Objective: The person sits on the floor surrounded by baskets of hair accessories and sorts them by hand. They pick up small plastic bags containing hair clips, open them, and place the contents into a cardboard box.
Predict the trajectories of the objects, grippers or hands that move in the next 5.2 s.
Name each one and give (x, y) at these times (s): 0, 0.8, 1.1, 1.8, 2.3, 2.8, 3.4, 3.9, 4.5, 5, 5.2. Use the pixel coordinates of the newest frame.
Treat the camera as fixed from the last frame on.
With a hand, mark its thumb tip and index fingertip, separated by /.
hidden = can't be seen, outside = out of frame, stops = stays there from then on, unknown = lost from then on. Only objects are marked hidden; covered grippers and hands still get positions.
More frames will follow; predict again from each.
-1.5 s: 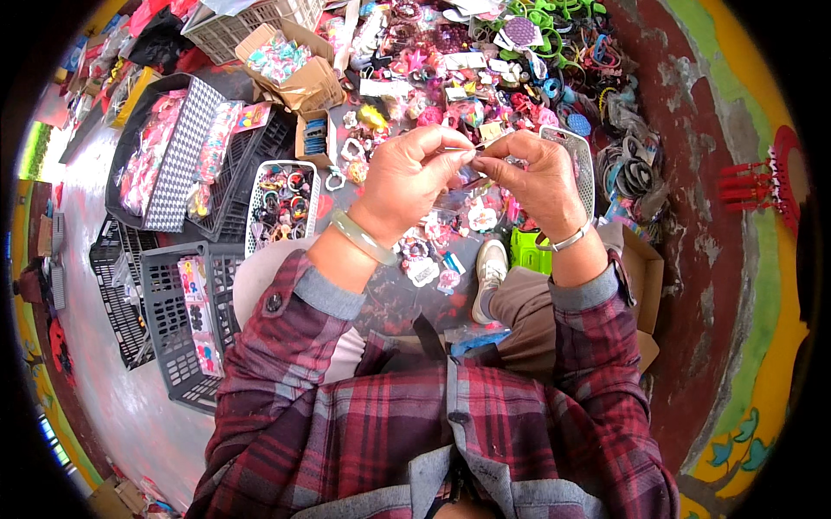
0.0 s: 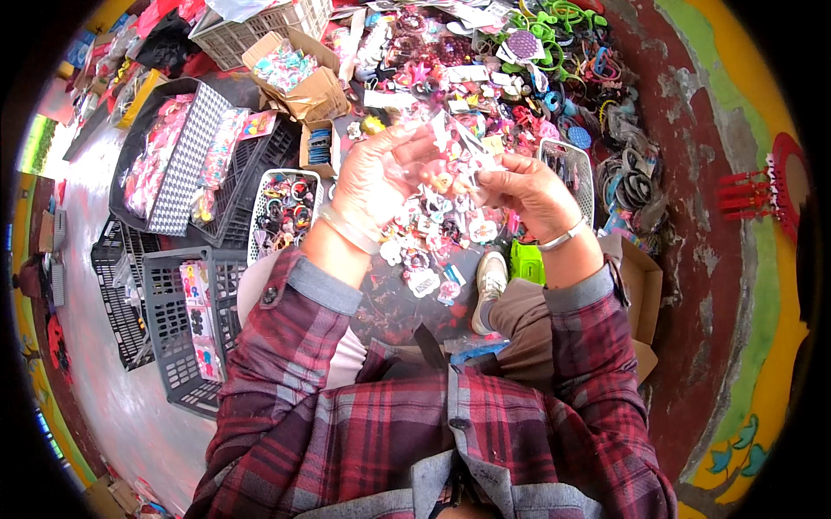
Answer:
clear plastic bag of pink hair accessories: (448, 162) (459, 167) (463, 169) (464, 173) (467, 176) (469, 169) (473, 162) (476, 158) (358, 108) (151, 149) (156, 140)
left hand: (408, 128)/(424, 129) (440, 152)/(444, 153) (448, 154)/(452, 154) (447, 155)/(450, 150) (457, 164)/(456, 155) (441, 146)/(447, 149) (459, 166)/(462, 159) (441, 142)/(453, 141) (322, 95)/(351, 95) (141, 155)/(147, 151) (147, 140)/(152, 133)
right hand: (487, 171)/(481, 175) (487, 162)/(484, 161) (493, 176)/(492, 174) (501, 153)/(493, 152) (497, 159)/(491, 154) (503, 152)/(493, 147) (515, 146)/(507, 145) (521, 139)/(509, 143) (533, 118)/(514, 129) (472, 133)/(461, 149) (447, 142)/(439, 154)

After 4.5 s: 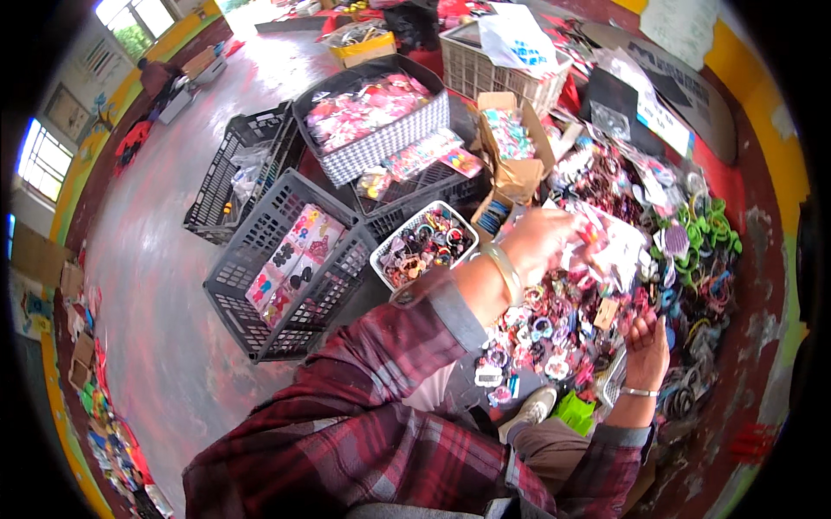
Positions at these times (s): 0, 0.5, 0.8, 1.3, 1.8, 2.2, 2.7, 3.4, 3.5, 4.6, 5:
clear plastic bag of pink hair accessories: (591, 244) (376, 103) (374, 97) (369, 96) hidden hidden hidden hidden hidden hidden hidden
pale pink flower hair tie: hidden hidden hidden hidden hidden hidden hidden (516, 353) (514, 351) (559, 294) (551, 292)
left hand: (577, 216)/(591, 230) (365, 100)/(370, 101) (368, 90)/(374, 88) (359, 83)/(360, 89) (510, 182)/(514, 187) (620, 362)/(617, 365) (613, 379)/(615, 383) (552, 275)/(544, 293) (547, 275)/(540, 293) (542, 282)/(544, 303) (546, 288)/(550, 286)
right hand: (663, 316)/(648, 315) (616, 297)/(601, 303) (592, 289)/(581, 294) (589, 296)/(578, 306) (604, 420)/(603, 419) (617, 438)/(624, 425) (590, 436)/(596, 418) (510, 359)/(517, 359) (504, 358)/(514, 358) (557, 304)/(557, 291) (586, 307)/(587, 286)

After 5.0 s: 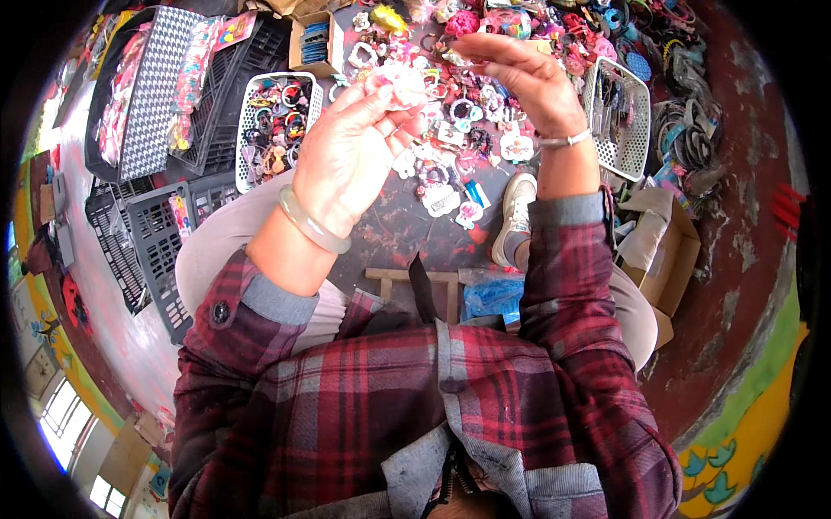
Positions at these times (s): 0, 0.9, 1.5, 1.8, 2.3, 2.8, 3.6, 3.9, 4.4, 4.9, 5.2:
pale pink flower hair tie: (400, 86) (413, 99) (387, 89) (417, 59) hidden hidden hidden hidden hidden hidden hidden
dark pink flower hair tie with colorful petals: hidden (481, 151) (407, 99) (378, 119) (350, 119) (300, 132) (334, 108) (326, 110) (322, 127) (340, 117) (341, 125)
white and pink bow hair tie: hidden hidden hidden hidden hidden (426, 88) (325, 74) (320, 79) (318, 95) (337, 87) (341, 96)
teal flower hair tie: hidden hidden hidden hidden hidden hidden hidden hidden hidden (458, 131) (444, 78)
left hand: (380, 87)/(396, 77) (385, 91)/(405, 79) (348, 67)/(387, 72) (364, 64)/(395, 59) (320, 77)/(356, 67) (275, 103)/(303, 94) (295, 55)/(347, 54) (292, 57)/(331, 56) (288, 72)/(334, 71) (310, 67)/(353, 67) (320, 71)/(363, 65)
right hand: (488, 71)/(468, 41) (484, 142)/(480, 138) (426, 103)/(422, 87) (539, 42)/(522, 34) (483, 105)/(478, 102) (428, 115)/(422, 107) outside/(367, 1) (441, 129)/(439, 119) (485, 125)/(485, 118) (451, 135)/(454, 133) (459, 77)/(442, 69)

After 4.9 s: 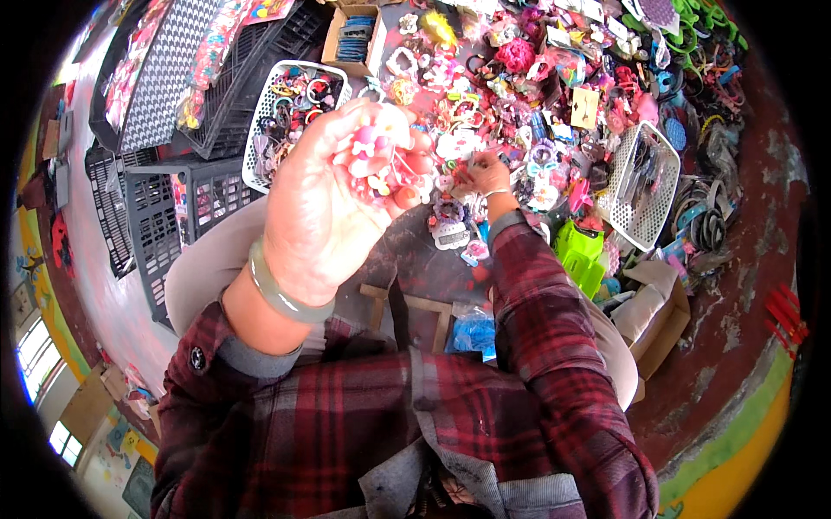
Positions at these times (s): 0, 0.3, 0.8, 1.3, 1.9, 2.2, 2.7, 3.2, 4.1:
white and pink bow hair tie: (377, 139) (380, 149) (386, 120) (393, 131) (395, 143) (400, 147) (401, 153) (470, 159) hidden
teal flower hair tie: (478, 161) (482, 116) (408, 165) (364, 193) (362, 188) (368, 192) (363, 194) (440, 201) hidden
translucent pink hair accessory: hidden hidden hidden hidden hidden (514, 142) (508, 135) (553, 116) (606, 295)
left hand: (347, 107)/(400, 116) (359, 114)/(411, 112) (338, 97)/(405, 95) (328, 104)/(413, 90) (340, 111)/(413, 109) (350, 115)/(416, 115) (351, 124)/(415, 120) (437, 115)/(476, 119) (609, 336)/(617, 295)
right hand: (470, 164)/(473, 162) (498, 118)/(481, 104) (441, 183)/(429, 142) (545, 109)/(540, 108) (510, 134)/(511, 129) (511, 142)/(507, 142) (501, 131)/(505, 135) (575, 132)/(565, 119) (620, 322)/(621, 309)

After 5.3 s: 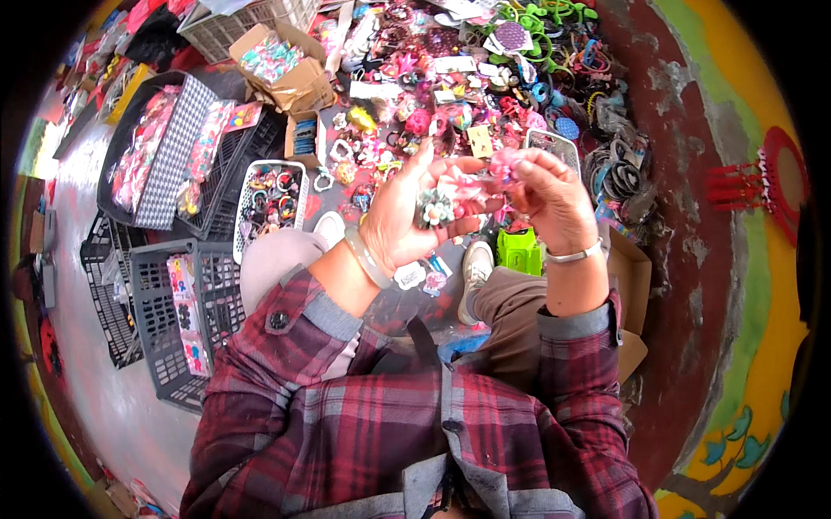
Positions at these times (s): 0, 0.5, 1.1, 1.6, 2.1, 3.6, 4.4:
white and pink bow hair tie: (461, 192) (466, 200) (472, 209) hidden hidden (462, 247) (463, 252)
teal flower hair tie: (435, 208) (450, 225) (452, 284) (453, 304) (451, 306) (479, 246) (477, 250)
translucent pink hair accessory: (506, 167) (468, 180) hidden hidden hidden hidden hidden
left hand: (425, 140)/(481, 165) (452, 160)/(483, 179) (462, 184)/(480, 180) (439, 281)/(439, 282) (439, 316)/(444, 315) (472, 222)/(475, 221) (472, 229)/(474, 230)
right hand: (520, 163)/(518, 165) (483, 179)/(492, 163) (646, 283)/(640, 285) (601, 286)/(594, 280) (586, 277)/(584, 276) (589, 291)/(590, 293) (589, 297)/(593, 295)

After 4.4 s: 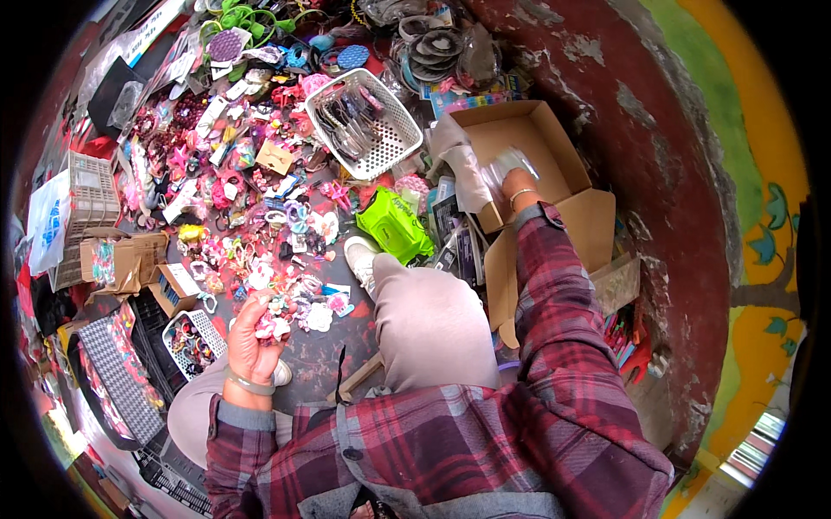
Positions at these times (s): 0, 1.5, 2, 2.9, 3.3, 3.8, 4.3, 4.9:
white and pink bow hair tie: (273, 323) (275, 344) (174, 384) (164, 370) (165, 365) (155, 349) (160, 347) hidden
teal flower hair tie: (264, 328) (262, 364) hidden hidden hidden hidden hidden hidden
empty clear plastic bag: (508, 169) (510, 178) (149, 388) (114, 333) (122, 323) (128, 311) (147, 323) (140, 309)
left hand: (262, 299)/(269, 293) (262, 325)/(270, 309) (152, 358)/(165, 359) (149, 348)/(154, 330) (141, 335)/(149, 322) (132, 322)/(136, 319) (137, 320)/(143, 315) (148, 318)/(155, 310)
right hand: (504, 184)/(507, 179) (527, 145)/(530, 148) (186, 324)/(206, 332) (118, 245)/(108, 253) (136, 227)/(138, 227) (144, 222)/(140, 217) (166, 232)/(161, 224) (163, 245)/(152, 249)

